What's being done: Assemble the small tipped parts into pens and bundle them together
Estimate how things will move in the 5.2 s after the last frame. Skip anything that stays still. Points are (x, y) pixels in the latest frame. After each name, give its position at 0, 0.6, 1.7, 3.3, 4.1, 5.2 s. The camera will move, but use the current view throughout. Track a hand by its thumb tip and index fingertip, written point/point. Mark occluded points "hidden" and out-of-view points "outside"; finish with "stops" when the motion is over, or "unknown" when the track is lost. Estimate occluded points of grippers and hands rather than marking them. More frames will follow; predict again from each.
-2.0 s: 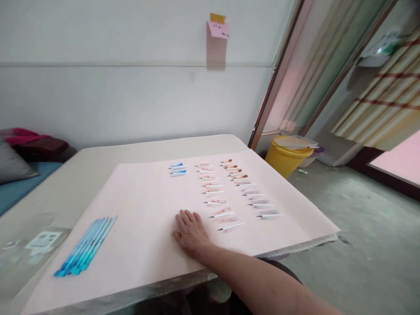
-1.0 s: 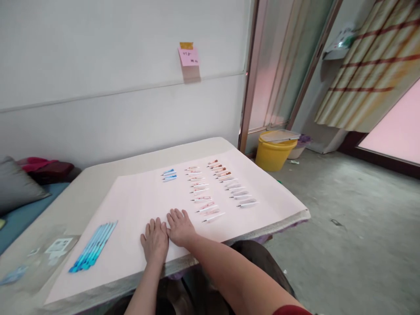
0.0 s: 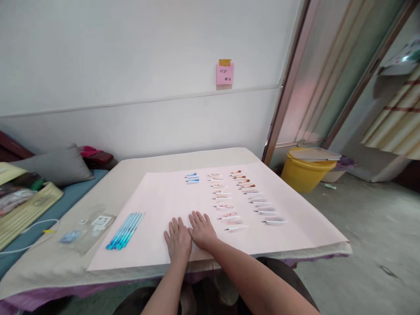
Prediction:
right hand: (189, 228)/(189, 215) (189, 227)/(189, 215) (189, 228)/(188, 216) (179, 262)/(174, 253) (178, 254)/(179, 251) (192, 231)/(189, 228)

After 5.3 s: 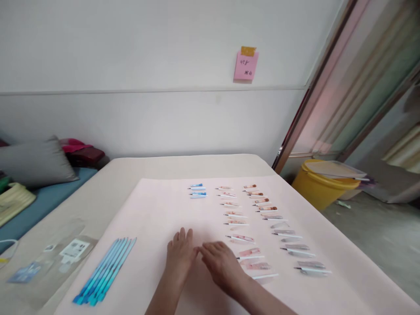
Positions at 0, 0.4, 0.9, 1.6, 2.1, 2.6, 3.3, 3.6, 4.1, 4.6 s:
blue pen barrel with dark blue end: (199, 193) (199, 193) (195, 206) (207, 248) (210, 246) (207, 245) (215, 244) stops
light blue pen tip section: (198, 197) (198, 197) (195, 209) (203, 249) (205, 249) (203, 248) (207, 254) (197, 248) (182, 239) (187, 239)
thin white pen refill: (198, 195) (198, 195) (199, 212) (203, 246) (206, 246) hidden hidden hidden (200, 253) (201, 257)
left hand: (195, 246)/(190, 230) (195, 243)/(190, 229) (192, 241)/(188, 229) (191, 250)/(188, 249) (196, 248)/(193, 252) (203, 245)/(200, 252) (208, 246)/(209, 253) (205, 252)/(204, 254) (182, 236)/(182, 236) (191, 235)/(189, 236)
right hand: (205, 256)/(200, 254) (202, 199)/(199, 197) (202, 211)/(200, 210) (213, 259)/(212, 254) (218, 250)/(216, 250) (218, 257)/(214, 257) (216, 259)/(213, 260) (217, 267)/(212, 264) (219, 270)/(212, 267) (218, 270)/(210, 269)

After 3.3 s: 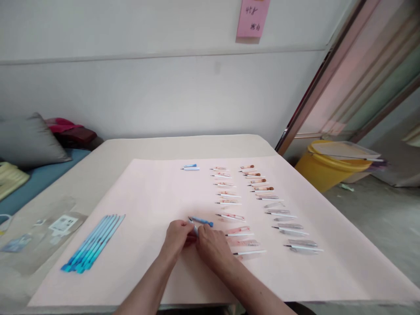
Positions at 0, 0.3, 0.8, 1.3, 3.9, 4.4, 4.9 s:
blue pen barrel with dark blue end: (202, 221) (202, 221) (202, 221) (202, 221) hidden (188, 205) (181, 202)
light blue pen tip section: (195, 231) (185, 225) (170, 216) (175, 216) (153, 203) stops
thin white pen refill: hidden hidden (187, 229) (187, 233) (165, 207) stops
left hand: (195, 223)/(195, 230) (192, 228)/(190, 231) (169, 213)/(169, 214) (177, 213)/(175, 214) (153, 202)/(151, 203) (150, 201)/(148, 203) (149, 200)/(147, 201)
right hand: (203, 236)/(200, 236) (203, 242)/(198, 240) (204, 245)/(197, 242) (202, 246)/(194, 244) unknown

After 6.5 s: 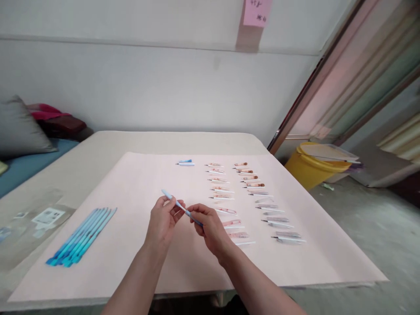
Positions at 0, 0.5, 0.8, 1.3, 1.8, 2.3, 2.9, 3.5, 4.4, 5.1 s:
light blue pen tip section: (169, 196) (180, 198) (183, 199) (179, 203) (180, 202) (182, 202) (181, 204) (182, 201) (182, 203) (178, 204)
left hand: (177, 197)/(173, 198) (188, 201)/(189, 202) (190, 203)/(192, 204) (187, 202)/(188, 205) (185, 200)/(183, 200) (186, 202)/(185, 198) (184, 201)/(184, 200) (185, 200)/(186, 197) (186, 201)/(184, 199) (180, 201)/(181, 203)
right hand: (193, 214)/(189, 212) (198, 214)/(198, 214) (197, 212)/(198, 215) (191, 212)/(189, 220) (192, 212)/(190, 221) (193, 210)/(187, 216) (197, 207)/(188, 218) (193, 213)/(192, 219) (194, 213)/(188, 218) (190, 213)/(188, 222)

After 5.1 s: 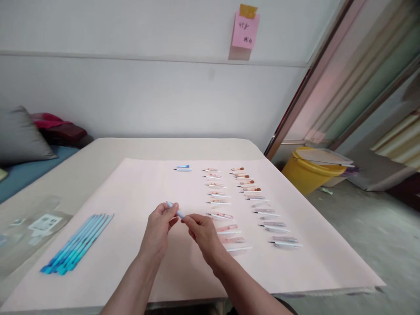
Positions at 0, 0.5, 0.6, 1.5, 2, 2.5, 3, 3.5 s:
blue pen barrel with dark blue end: (185, 219) (184, 222) (186, 224) (191, 229) (192, 229) (192, 228) (192, 229) (195, 232)
left hand: (176, 206)/(177, 208) (176, 206)/(177, 210) (177, 206)/(179, 210) (180, 207)/(184, 209) (183, 209)/(187, 210) (186, 211)/(188, 213) stops
right hand: (186, 217)/(184, 227) (187, 216)/(183, 225) (188, 216)/(182, 225) (188, 216)/(184, 226) (189, 215)/(188, 227) (189, 214)/(188, 226) (188, 215)/(188, 225) (194, 213)/(188, 222)

